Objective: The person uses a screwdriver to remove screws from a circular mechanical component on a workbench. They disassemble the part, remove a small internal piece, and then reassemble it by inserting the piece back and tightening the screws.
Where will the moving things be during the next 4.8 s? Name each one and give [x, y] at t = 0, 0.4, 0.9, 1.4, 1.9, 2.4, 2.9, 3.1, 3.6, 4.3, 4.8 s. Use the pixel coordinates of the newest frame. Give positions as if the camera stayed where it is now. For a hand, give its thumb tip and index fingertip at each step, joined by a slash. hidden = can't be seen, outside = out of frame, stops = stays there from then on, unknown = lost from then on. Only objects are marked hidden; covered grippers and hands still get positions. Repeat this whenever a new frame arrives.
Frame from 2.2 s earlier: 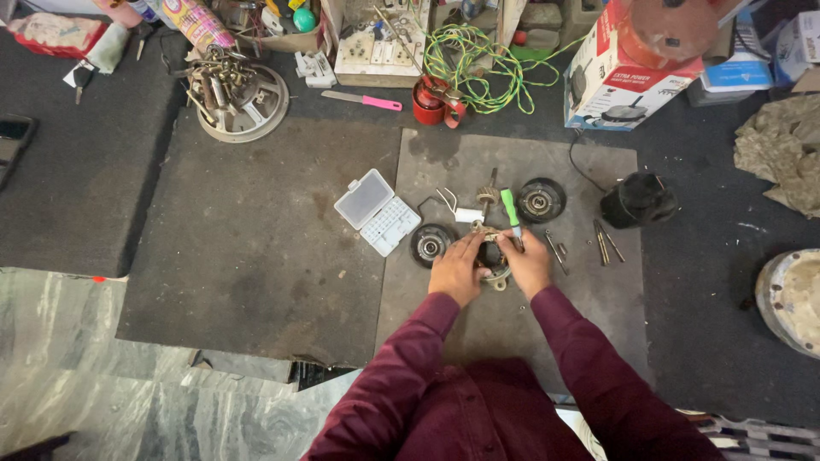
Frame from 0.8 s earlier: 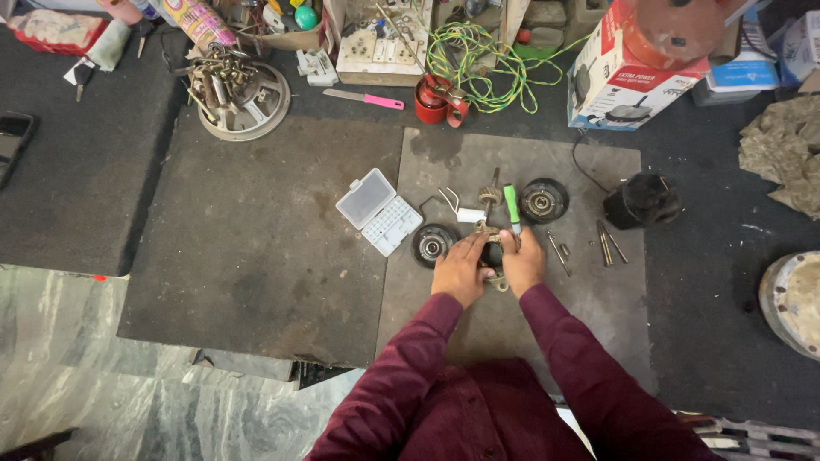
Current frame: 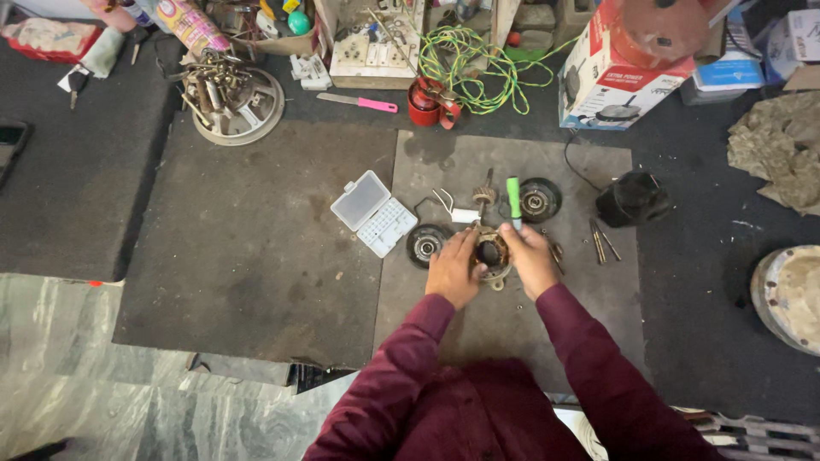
green-handled screwdriver: [515, 210] [470, 243] [377, 242] [366, 244] [368, 244] [365, 246] [366, 245] [364, 244] [369, 238] [371, 245] [375, 247]
left hand: [482, 271]/[474, 230] [456, 258]/[467, 229] [384, 251]/[374, 253] [383, 257]/[360, 239] [385, 255]/[357, 236] [387, 255]/[357, 238] [386, 256]/[356, 237] [385, 255]/[357, 237] [383, 248]/[362, 239] [376, 251]/[367, 236] [379, 252]/[371, 240]
right hand: [507, 229]/[500, 234] [464, 260]/[469, 253] [429, 236]/[434, 238] [383, 238]/[380, 229] [371, 232]/[373, 225] [372, 236]/[368, 231] [372, 234]/[372, 226] [390, 229]/[385, 222] [404, 227]/[400, 222] [384, 229]/[383, 224] [404, 208]/[405, 207]

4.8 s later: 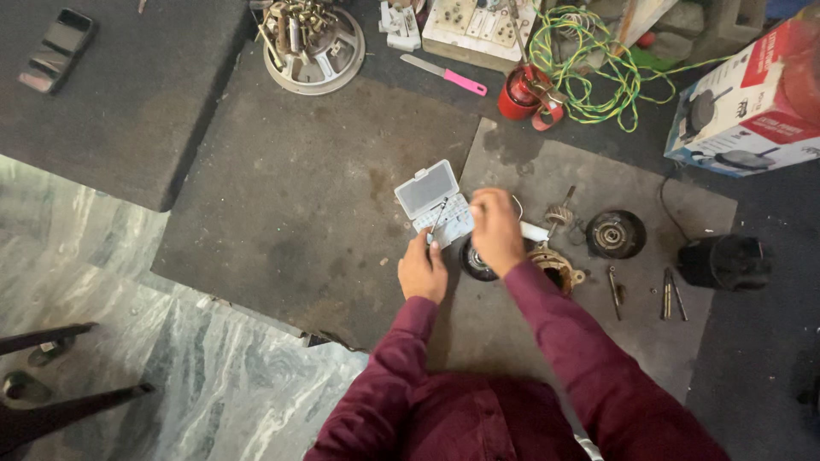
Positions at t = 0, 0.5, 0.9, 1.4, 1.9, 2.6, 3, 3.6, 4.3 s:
green-handled screwdriver: [430, 237] [500, 249] [518, 266] stops
left hand: [434, 244]/[428, 228] [491, 261]/[502, 246] [518, 268]/[530, 249] [524, 268]/[528, 254] [526, 269]/[530, 256] [526, 270]/[530, 258] stops
right hand: [475, 206]/[476, 204] [552, 229]/[546, 227] [566, 254]/[564, 250] [558, 255]/[564, 239] [555, 260]/[568, 239] [551, 260]/[546, 252] [547, 261]/[543, 257] [560, 256]/[555, 249] [549, 260]/[544, 254]

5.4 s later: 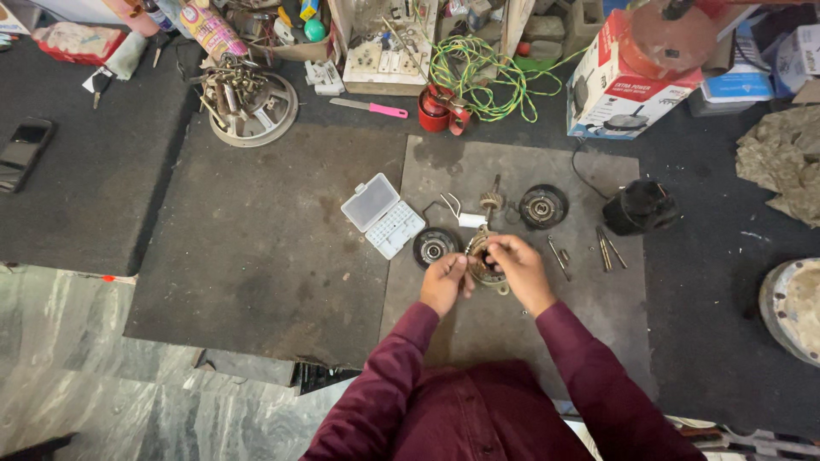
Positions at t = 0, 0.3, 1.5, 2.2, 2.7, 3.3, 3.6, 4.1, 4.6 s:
green-handled screwdriver: [464, 260] [481, 283] [534, 240] [523, 238] [503, 254] [536, 242] [534, 236] [518, 236] [518, 230]
left hand: [463, 258]/[476, 263] [464, 254]/[469, 253] [492, 281]/[479, 240] [488, 276]/[475, 243] stops
right hand: [494, 247]/[488, 242] [485, 265]/[482, 257] [521, 247]/[532, 226] [508, 247]/[517, 228] [493, 259]/[499, 248] [523, 245]/[532, 236] [516, 242]/[525, 230] [500, 245]/[509, 233] [500, 241]/[510, 230]

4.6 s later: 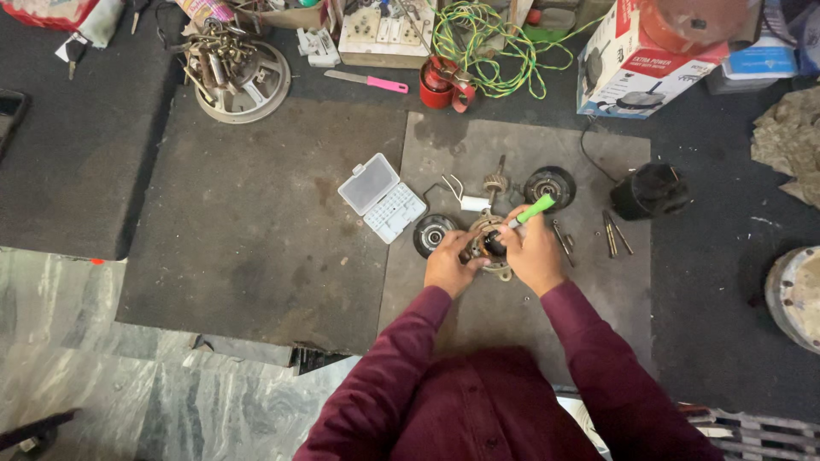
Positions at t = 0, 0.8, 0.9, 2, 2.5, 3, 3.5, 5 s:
green-handled screwdriver: [523, 218] [521, 220] [522, 220] [520, 219] [516, 216] [531, 217] [536, 220] [549, 215]
right hand: [504, 228]/[514, 217] [504, 230]/[513, 218] [503, 229]/[512, 217] [502, 229]/[511, 215] [502, 229]/[509, 214] [514, 226]/[523, 211] [516, 224]/[528, 212] [532, 217]/[544, 209]

